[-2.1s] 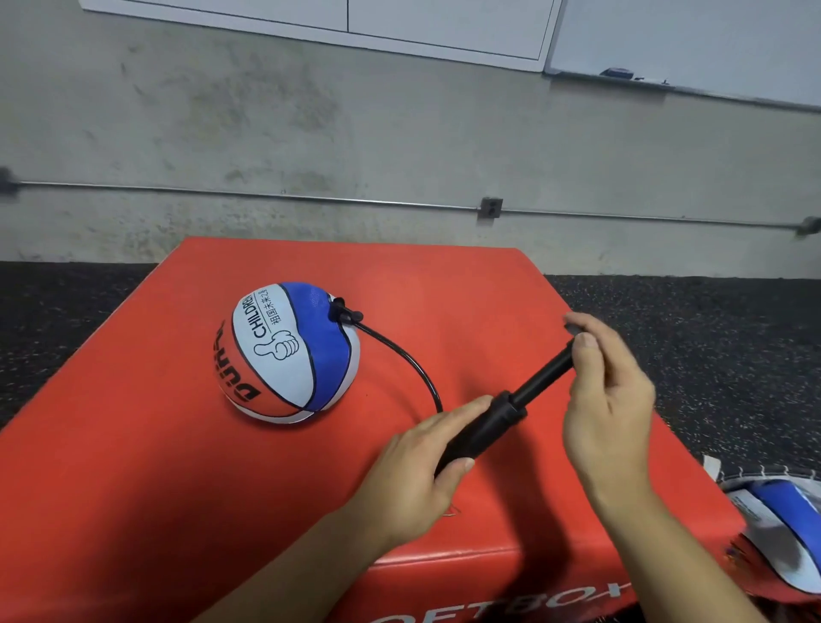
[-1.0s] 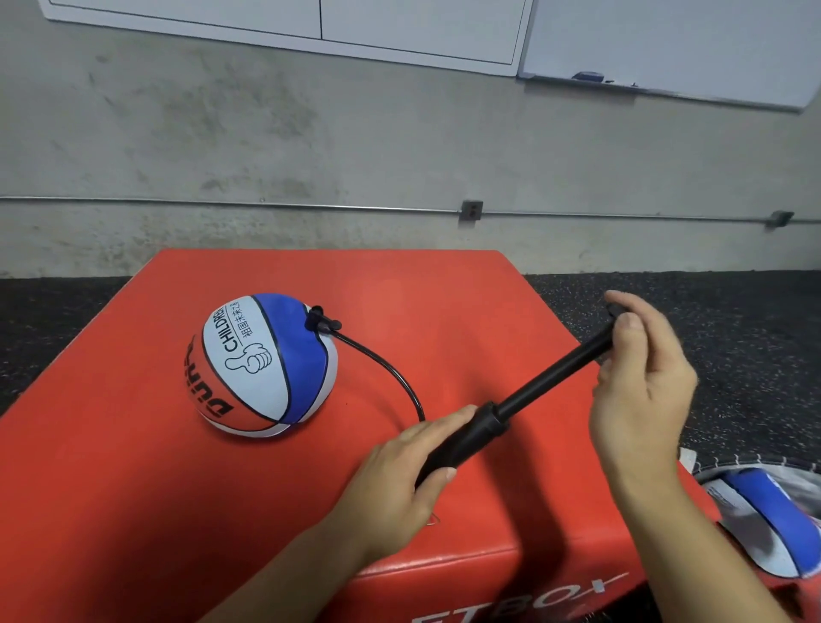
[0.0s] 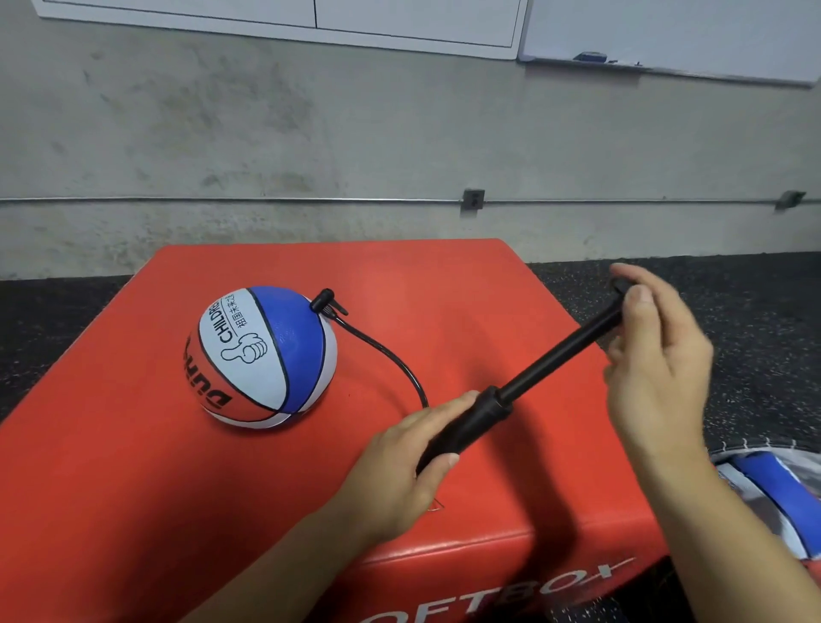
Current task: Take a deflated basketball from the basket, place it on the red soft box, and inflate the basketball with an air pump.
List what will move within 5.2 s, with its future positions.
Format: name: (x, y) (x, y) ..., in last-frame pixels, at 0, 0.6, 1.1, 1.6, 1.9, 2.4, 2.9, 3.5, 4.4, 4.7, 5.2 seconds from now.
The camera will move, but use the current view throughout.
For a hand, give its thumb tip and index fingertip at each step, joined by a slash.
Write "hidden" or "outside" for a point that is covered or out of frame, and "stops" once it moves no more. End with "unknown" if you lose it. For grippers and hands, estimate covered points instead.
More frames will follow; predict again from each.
red, white and blue basketball: (262, 357) (262, 357) (262, 357) (262, 357) (262, 357) (228, 342) (243, 350) (348, 355) (341, 357) (299, 357) (200, 426)
black hand air pump: (477, 420) (454, 419) (480, 422) (448, 419) (413, 421) (388, 416) (431, 418) (498, 468) (455, 330) (439, 347) (504, 451)
left hand: (449, 454)/(473, 391) (438, 449)/(456, 383) (452, 453)/(477, 392) (437, 448)/(451, 386) (346, 369)/(328, 315) (282, 391)/(237, 291) (289, 401)/(244, 293) (364, 425)/(346, 322) (362, 432)/(335, 323) (317, 416)/(271, 310) (261, 465)/(184, 329)
right hand: (643, 293)/(616, 272) (492, 362)/(477, 343) (639, 307)/(613, 288) (482, 364)/(466, 344) (432, 338)/(417, 321) (398, 330)/(381, 319) (447, 313)/(430, 305) (454, 344)/(453, 330) (432, 320)/(425, 327) (419, 352)/(435, 324) (331, 357)/(341, 320)

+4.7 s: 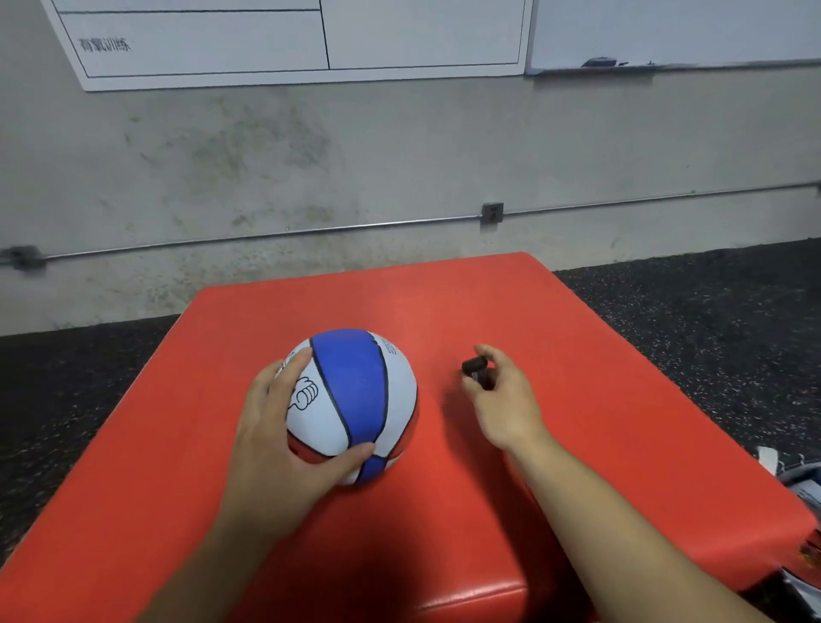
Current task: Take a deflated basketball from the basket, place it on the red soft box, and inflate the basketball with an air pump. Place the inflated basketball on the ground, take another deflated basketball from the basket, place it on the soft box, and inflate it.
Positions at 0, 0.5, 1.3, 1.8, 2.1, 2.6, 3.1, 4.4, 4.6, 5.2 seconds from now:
red, white and blue basketball: (350, 403) (271, 493) outside outside outside outside outside hidden hidden hidden
black hand air pump: (478, 372) (609, 525) stops
red, white and blue basketball: (806, 501) (806, 501) (806, 501) (806, 501) (806, 501) (806, 501) (806, 501) (806, 501) (806, 501) outside
left hand: (367, 457)/(315, 352) (322, 517)/(239, 382) outside outside outside outside outside outside/(668, 450) outside outside
right hand: (459, 380)/(472, 349) (382, 401)/(385, 359) outside outside outside outside outside (796, 608)/(758, 513) outside outside

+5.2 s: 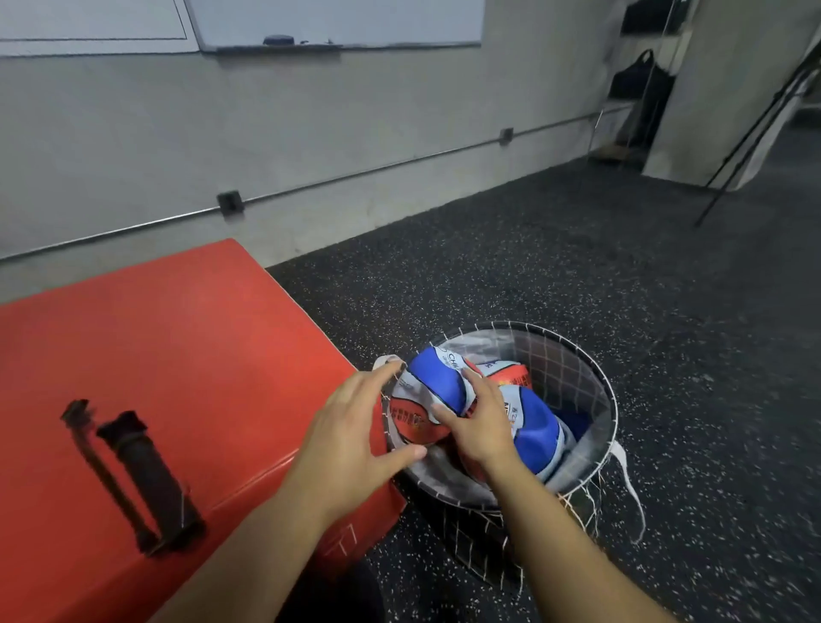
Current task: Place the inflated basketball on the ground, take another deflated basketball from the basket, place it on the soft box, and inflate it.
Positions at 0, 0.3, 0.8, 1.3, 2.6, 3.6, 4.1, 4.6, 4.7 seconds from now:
black hand air pump: (151, 480) (151, 480) (151, 480) (151, 480) (102, 491) (62, 526) (14, 537) outside outside
red, white and blue basketball: (430, 393) (429, 393) (409, 360) (30, 455) outside outside outside outside outside
left hand: (424, 447)/(402, 358) (403, 435)/(384, 358) (352, 412)/(297, 335) outside outside outside outside outside outside
right hand: (429, 406)/(460, 369) (430, 392)/(457, 366) (443, 380)/(461, 337) outside outside outside outside outside (3, 456)/(31, 424)

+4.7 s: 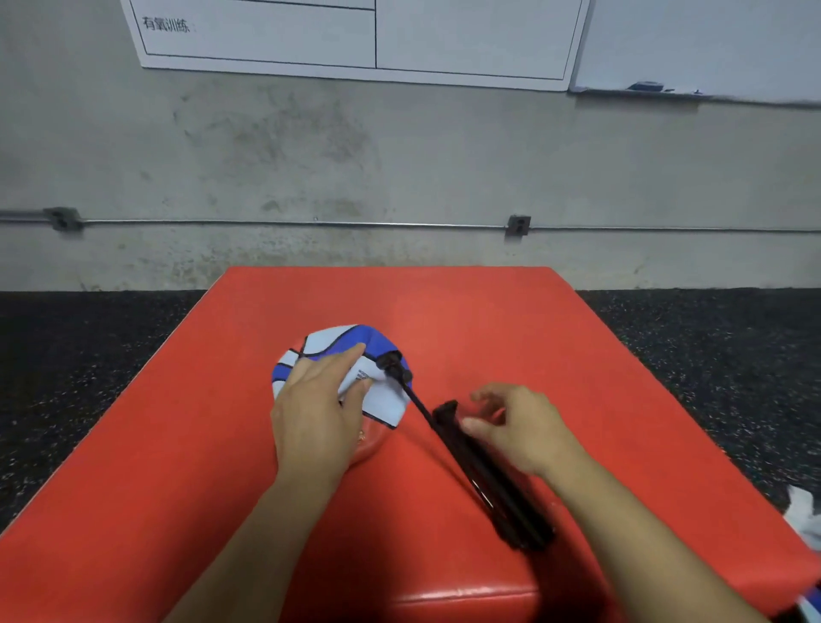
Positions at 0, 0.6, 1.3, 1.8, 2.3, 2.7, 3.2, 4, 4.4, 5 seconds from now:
black hand air pump: (494, 478) (503, 446) (516, 462) (559, 469) (558, 468) (559, 479) (591, 476) (562, 483) (572, 483) (558, 480)
red, white and blue basketball: (353, 383) (321, 393) (339, 409) stops
left hand: (362, 385)/(356, 352) (388, 395)/(374, 352) (505, 472)/(522, 409) (543, 488)/(554, 418) (523, 489)/(541, 421) (536, 490)/(550, 421) (540, 494)/(562, 426) (532, 488)/(550, 421) (534, 495)/(559, 430) (530, 487)/(544, 420)
right hand: (461, 422)/(471, 401) (477, 418)/(492, 416) (504, 444)/(520, 406) (564, 406)/(550, 404) (703, 345)/(664, 327) (591, 421)/(569, 400) (717, 368)/(682, 345) (592, 422)/(567, 388) (698, 380)/(660, 359) (585, 426)/(563, 393)

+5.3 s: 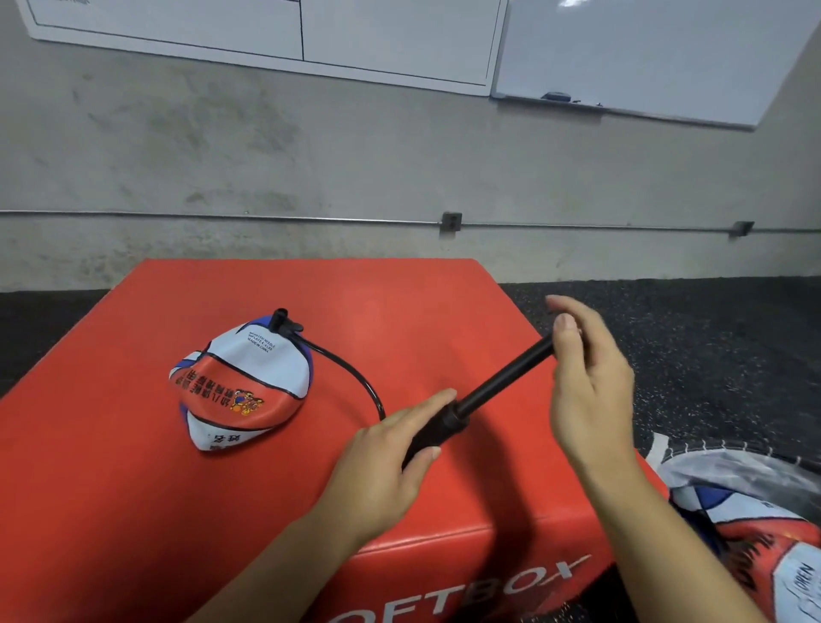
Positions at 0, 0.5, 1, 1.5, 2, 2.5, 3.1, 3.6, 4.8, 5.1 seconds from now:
black hand air pump: (446, 421) (427, 425) (452, 429) (427, 422) (451, 427) (424, 421) (454, 427) (424, 425) (426, 423) (440, 423)
left hand: (433, 448)/(452, 387) (426, 445)/(436, 383) (436, 454)/(457, 395) (425, 442)/(435, 381) (436, 451)/(458, 392) (423, 441)/(431, 381) (439, 450)/(460, 392) (423, 444)/(430, 382) (426, 441)/(431, 384) (437, 446)/(452, 386)
right hand: (569, 323)/(548, 305) (461, 381)/(448, 363) (589, 331)/(571, 307) (469, 371)/(454, 355) (579, 337)/(555, 317) (465, 364)/(448, 349) (593, 333)/(567, 313) (464, 372)/(446, 354) (459, 377)/(443, 363) (493, 370)/(475, 352)

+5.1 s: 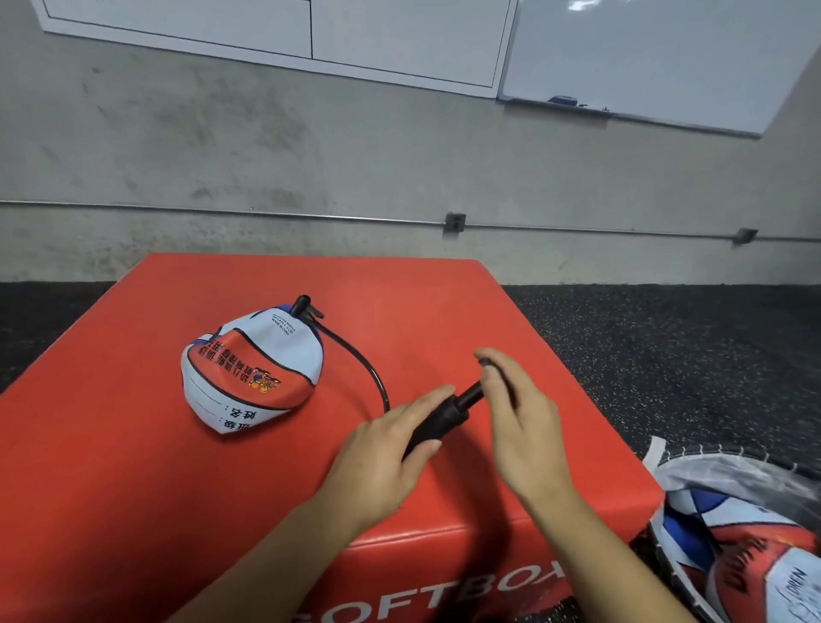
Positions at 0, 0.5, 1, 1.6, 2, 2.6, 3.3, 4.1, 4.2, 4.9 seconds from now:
left hand: (437, 442)/(453, 383) (433, 444)/(449, 384) (436, 445)/(453, 384) (435, 448)/(451, 388) (427, 439)/(433, 380) (437, 446)/(455, 387) (435, 441)/(446, 381) (424, 439)/(438, 379) (423, 435)/(431, 378) (435, 446)/(455, 388)
right hand: (493, 369)/(476, 351) (527, 350)/(505, 339) (470, 389)/(455, 369) (570, 342)/(546, 328) (459, 377)/(445, 361) (594, 331)/(570, 315) (466, 384)/(455, 363) (481, 362)/(463, 343) (459, 373)/(445, 356) (594, 337)/(569, 316)

